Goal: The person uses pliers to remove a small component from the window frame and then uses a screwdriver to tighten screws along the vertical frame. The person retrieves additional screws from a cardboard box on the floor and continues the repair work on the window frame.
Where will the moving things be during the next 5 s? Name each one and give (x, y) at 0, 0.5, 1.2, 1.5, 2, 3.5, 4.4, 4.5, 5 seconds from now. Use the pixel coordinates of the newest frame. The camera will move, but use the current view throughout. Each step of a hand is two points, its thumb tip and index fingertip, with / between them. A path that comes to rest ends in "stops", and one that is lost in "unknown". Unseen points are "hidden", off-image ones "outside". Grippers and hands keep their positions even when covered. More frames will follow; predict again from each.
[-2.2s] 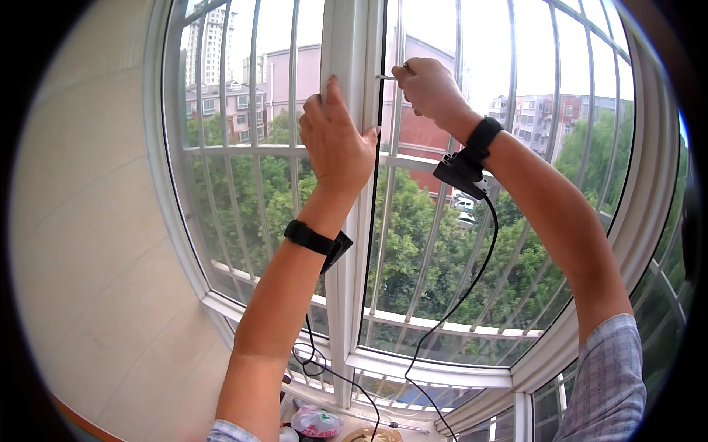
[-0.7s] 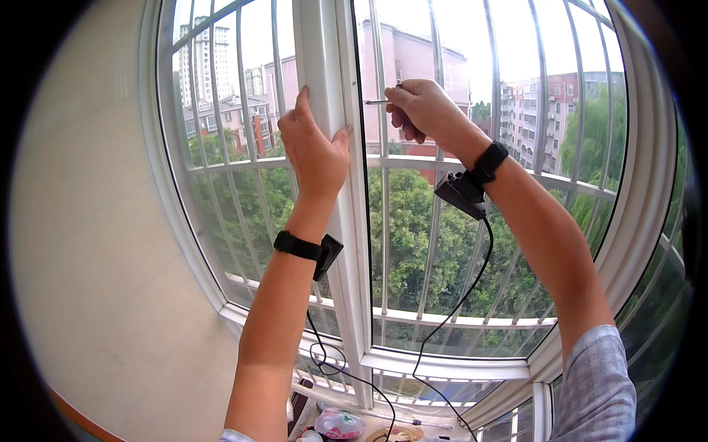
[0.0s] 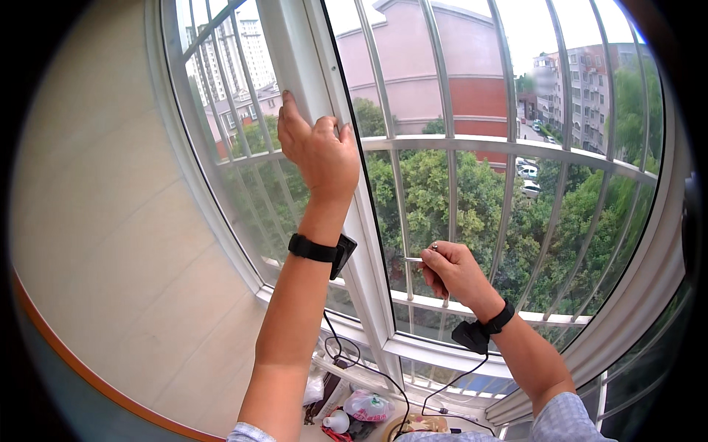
small L-shaped metal tool: (417, 260) (435, 295) (441, 342) (450, 397) outside outside hidden hidden hidden
left hand: (345, 126)/(333, 125) (340, 126)/(334, 130) (347, 226)/(346, 220) (361, 409)/(361, 410) outside outside outside outside outside
right hand: (425, 250)/(426, 270) (439, 285)/(436, 301) (447, 334)/(443, 341) (453, 389)/(453, 396) outside outside outside outside outside

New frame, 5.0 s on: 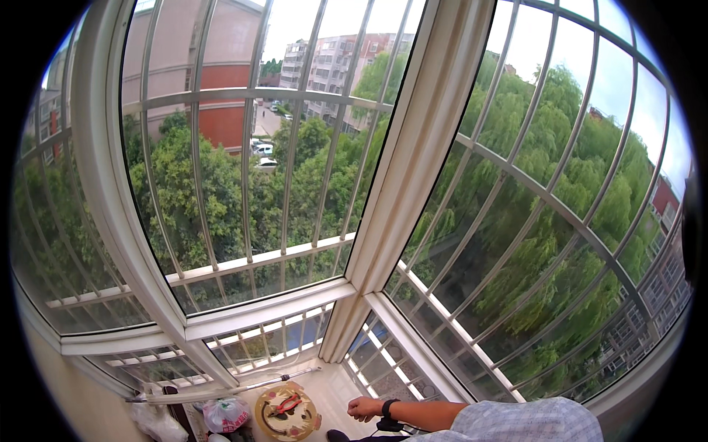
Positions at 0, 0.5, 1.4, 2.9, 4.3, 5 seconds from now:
small L-shaped metal tool: hidden (357, 413) (303, 417) (298, 421) stops
small metal screw: hidden hidden hidden hidden (297, 439) outside
left hand: outside outside outside outside (298, 440)/(299, 440) outside
right hand: (348, 414)/(350, 415) (360, 411)/(359, 412) (307, 419)/(308, 417) (297, 407)/(301, 402) (297, 434)/(298, 434) (292, 408)/(281, 399)

